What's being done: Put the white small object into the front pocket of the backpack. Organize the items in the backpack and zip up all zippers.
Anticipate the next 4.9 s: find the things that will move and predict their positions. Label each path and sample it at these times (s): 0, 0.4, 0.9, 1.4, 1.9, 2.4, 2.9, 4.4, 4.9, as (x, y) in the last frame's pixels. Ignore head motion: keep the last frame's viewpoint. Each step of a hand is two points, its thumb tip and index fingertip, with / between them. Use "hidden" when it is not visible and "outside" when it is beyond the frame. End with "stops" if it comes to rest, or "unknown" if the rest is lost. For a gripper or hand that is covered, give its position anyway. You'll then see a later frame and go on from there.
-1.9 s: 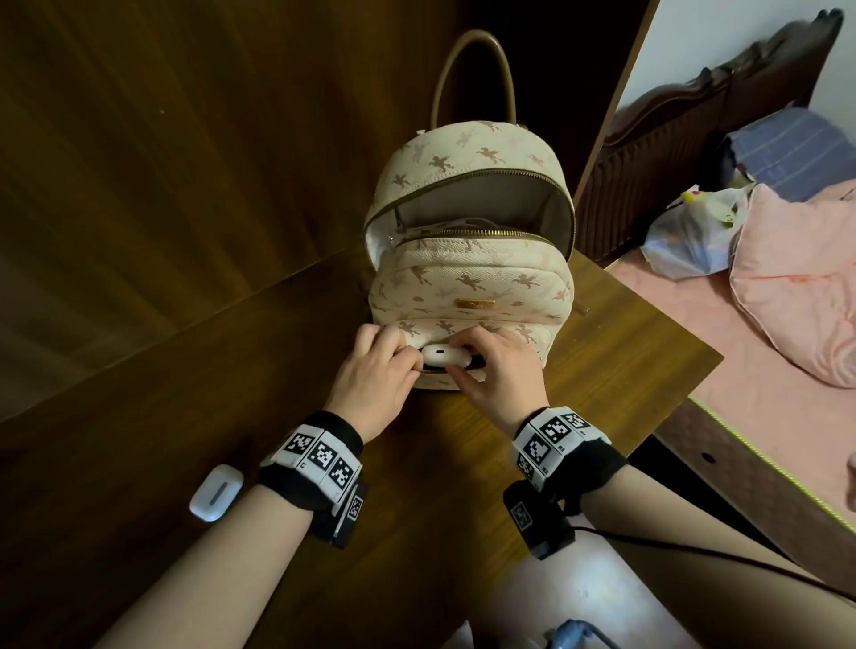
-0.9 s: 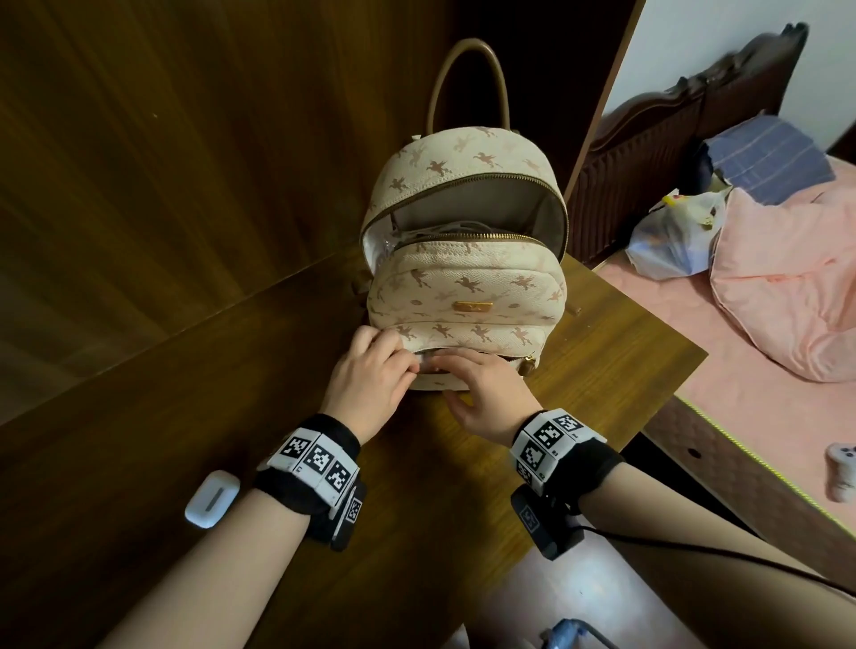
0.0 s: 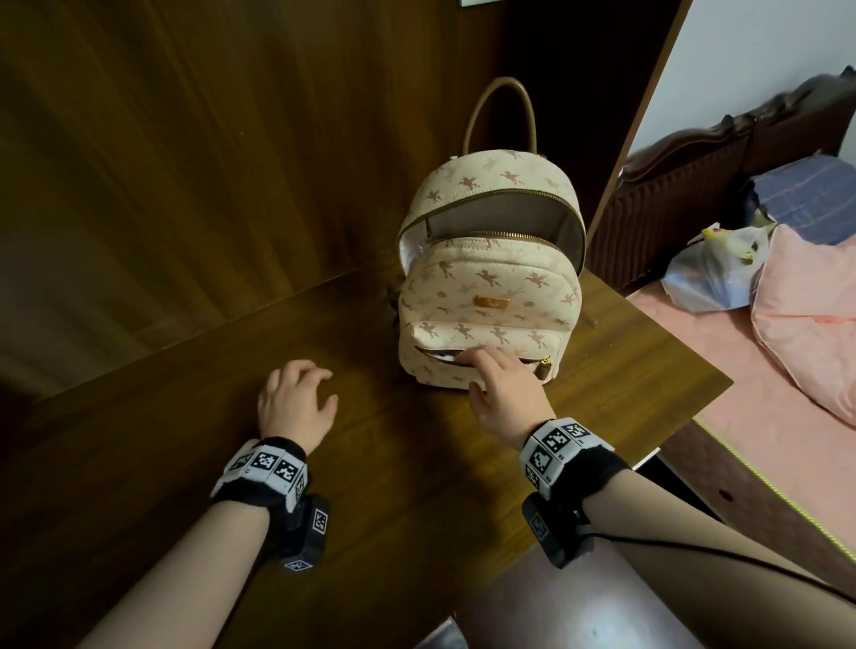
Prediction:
white earbud case: (257, 455) (262, 453) (296, 439) (442, 389) (508, 356) (505, 347) (477, 360) (490, 362) (490, 362)
left hand: (335, 395)/(330, 374) (279, 453)/(249, 420) (310, 448)/(284, 411) (440, 410)/(436, 368) (465, 380)/(460, 350) (448, 368)/(445, 366) (449, 373)/(445, 372) (434, 213)/(431, 222) (474, 275)/(468, 267)
right hand: (477, 387)/(461, 360) (460, 408)/(444, 382) (454, 418)/(443, 396) (455, 383)/(455, 359) (511, 367)/(511, 343) (512, 360)/(508, 340) (492, 372)/(483, 358) (577, 351)/(580, 361) (557, 274)/(549, 281)

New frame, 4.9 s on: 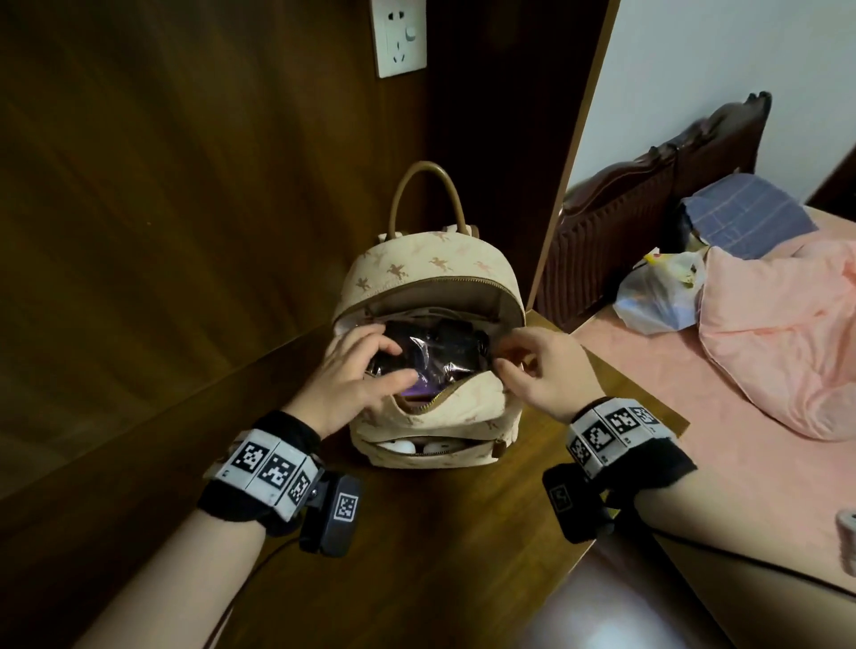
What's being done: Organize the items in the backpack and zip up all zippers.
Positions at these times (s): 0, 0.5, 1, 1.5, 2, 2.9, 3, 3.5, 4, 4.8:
clear plastic bag of black and purple items: (431, 356) (424, 358) (426, 360) (430, 360) (456, 342) (450, 354) (448, 353) (448, 357) (454, 361) (452, 363)
left hand: (408, 376)/(407, 354) (414, 393)/(414, 366) (427, 377)/(420, 360) (435, 386)/(423, 363) (432, 337)/(449, 340) (469, 386)/(470, 379) (468, 392)/(471, 387) (452, 362)/(456, 350) (457, 375)/(459, 339) (458, 395)/(455, 350)
right hand: (497, 360)/(492, 359) (463, 362)/(438, 355) (449, 361)/(434, 364) (455, 373)/(438, 369) (517, 351)/(514, 373) (509, 356)/(515, 387) (509, 351)/(501, 377) (471, 367)/(459, 347) (479, 346)/(477, 327) (469, 357)/(471, 341)

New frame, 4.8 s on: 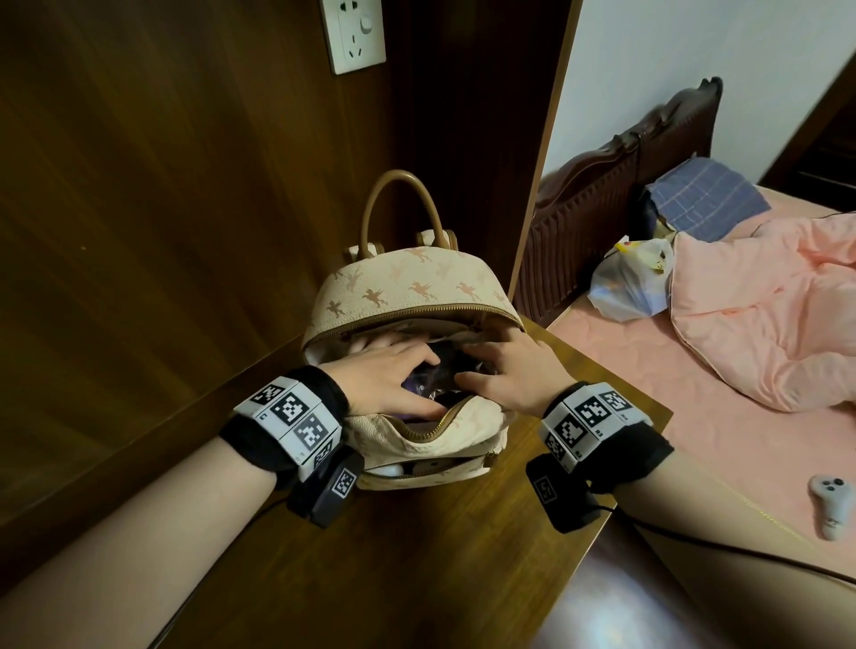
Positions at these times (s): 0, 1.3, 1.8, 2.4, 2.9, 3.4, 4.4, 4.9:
clear plastic bag of black and purple items: (436, 379) (421, 375) (428, 378) (431, 378) (425, 375) (412, 374) (401, 360) (404, 363)
left hand: (446, 415)/(438, 363) (454, 319)/(466, 323) (477, 326)/(491, 334) (467, 337)/(478, 336) (463, 323)/(466, 321) (454, 322)/(451, 320) (393, 307)/(403, 309) (406, 317)/(402, 330)
right hand: (454, 371)/(454, 352) (462, 402)/(461, 352) (455, 395)/(459, 359) (463, 394)/(464, 355) (455, 382)/(469, 356) (445, 366)/(451, 340) (450, 352)/(448, 330) (454, 358)/(455, 339)

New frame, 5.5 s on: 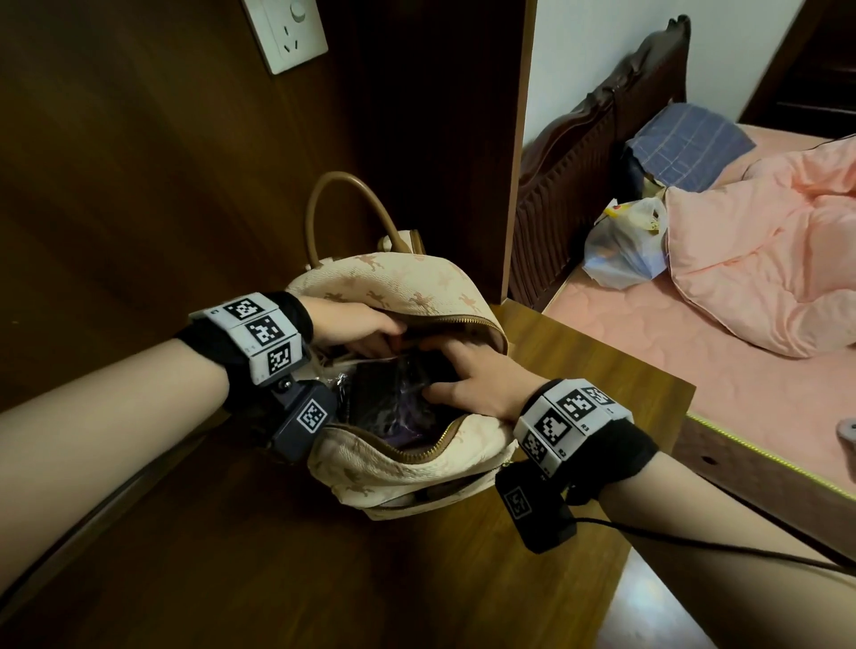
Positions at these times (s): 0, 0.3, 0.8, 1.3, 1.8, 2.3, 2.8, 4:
left hand: (401, 328)/(403, 357) (404, 338)/(411, 352) (414, 352)/(417, 347) (413, 340)/(422, 340) (416, 345)/(420, 341) (398, 347)/(403, 342) (415, 350)/(415, 342) (371, 339)/(363, 337)

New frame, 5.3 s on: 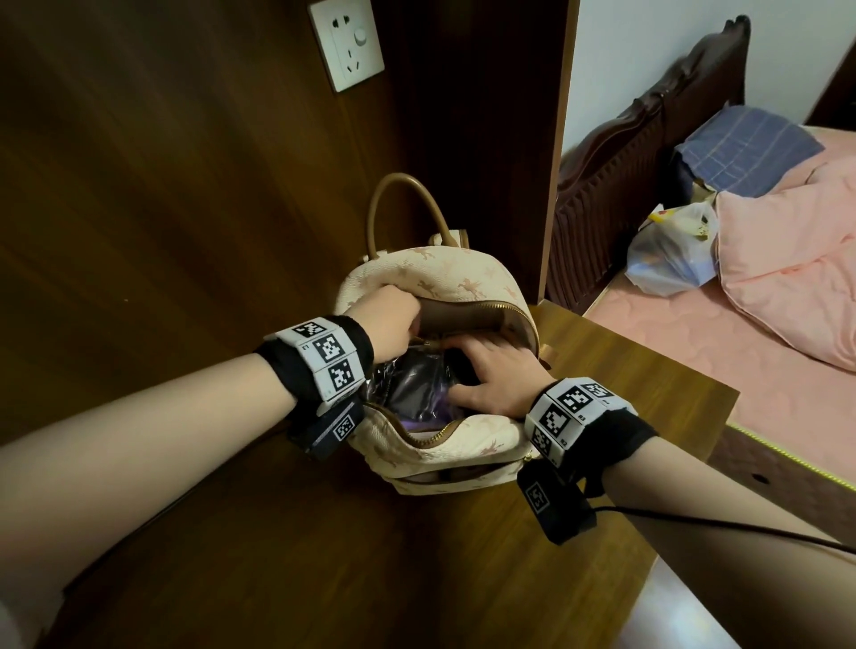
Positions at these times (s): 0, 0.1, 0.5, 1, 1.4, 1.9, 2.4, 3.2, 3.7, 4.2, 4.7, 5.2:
cream patterned backpack: (440, 368) (440, 368) (442, 371) (438, 374) (438, 373) (440, 379) (446, 392) (448, 386) (450, 387) (461, 393) (464, 392) (456, 397)
clear plastic bag of black and purple items: (420, 384) (419, 383) (420, 379) (414, 381) (431, 384) (434, 362) hidden hidden hidden hidden hidden hidden
left hand: (408, 323)/(411, 326) (408, 323)/(415, 325) (376, 333)/(383, 339) (369, 344)/(375, 344) (395, 367)/(402, 376) (365, 372)/(380, 383) (352, 397)/(361, 399) (491, 322)/(463, 271) (482, 319)/(463, 276) (503, 369)/(439, 276) (445, 348)/(398, 284) (451, 352)/(397, 281)
right hand: (442, 389)/(444, 343) (441, 390)/(444, 342) (441, 388)/(443, 338) (442, 393)/(445, 343) (452, 390)/(444, 341) (505, 329)/(537, 378) (538, 322)/(543, 350) (543, 363)/(546, 393) (546, 318)/(552, 346) (516, 276)/(522, 313) (463, 270)/(474, 312) (438, 282)/(461, 321)

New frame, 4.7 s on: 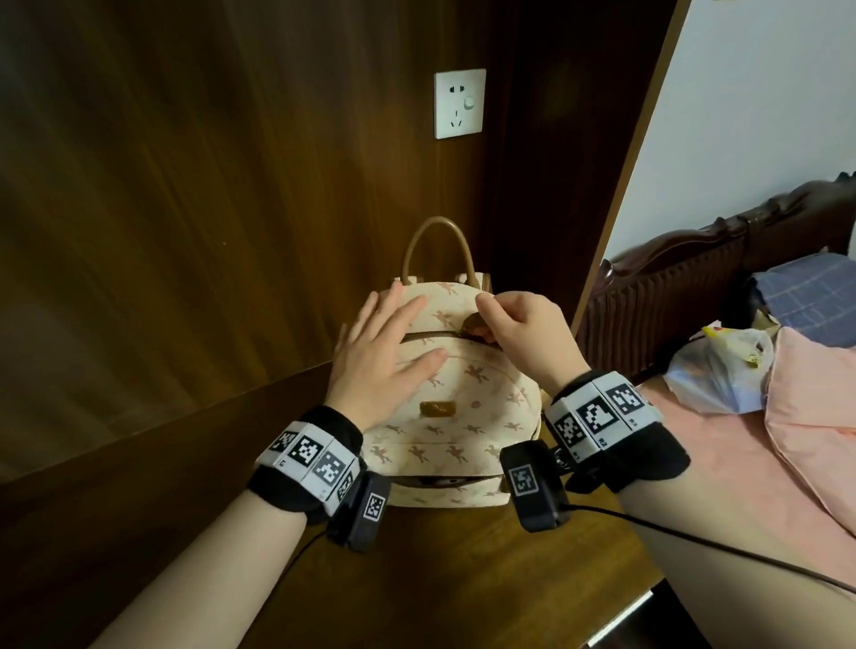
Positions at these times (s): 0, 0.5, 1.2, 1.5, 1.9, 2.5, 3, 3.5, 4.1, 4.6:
cream patterned backpack: (447, 392) (440, 395) (417, 391) (424, 390) (416, 392) (416, 390) (436, 398) (438, 397) (442, 394) (442, 389)
left hand: (442, 349)/(426, 291) (447, 354)/(426, 289) (313, 365)/(339, 365) (347, 402)/(352, 388) (336, 395)/(343, 402) (425, 305)/(413, 340) (442, 323)/(419, 354) (464, 366)/(463, 302) (442, 422)/(427, 330) (424, 443)/(382, 349)
right hand: (478, 293)/(475, 328) (455, 296)/(464, 334) (438, 323)/(444, 298) (450, 324)/(448, 297) (462, 323)/(455, 298) (456, 322)/(450, 297) (471, 331)/(466, 318) (489, 343)/(481, 368) (536, 430)/(540, 426) (510, 474)/(506, 488)

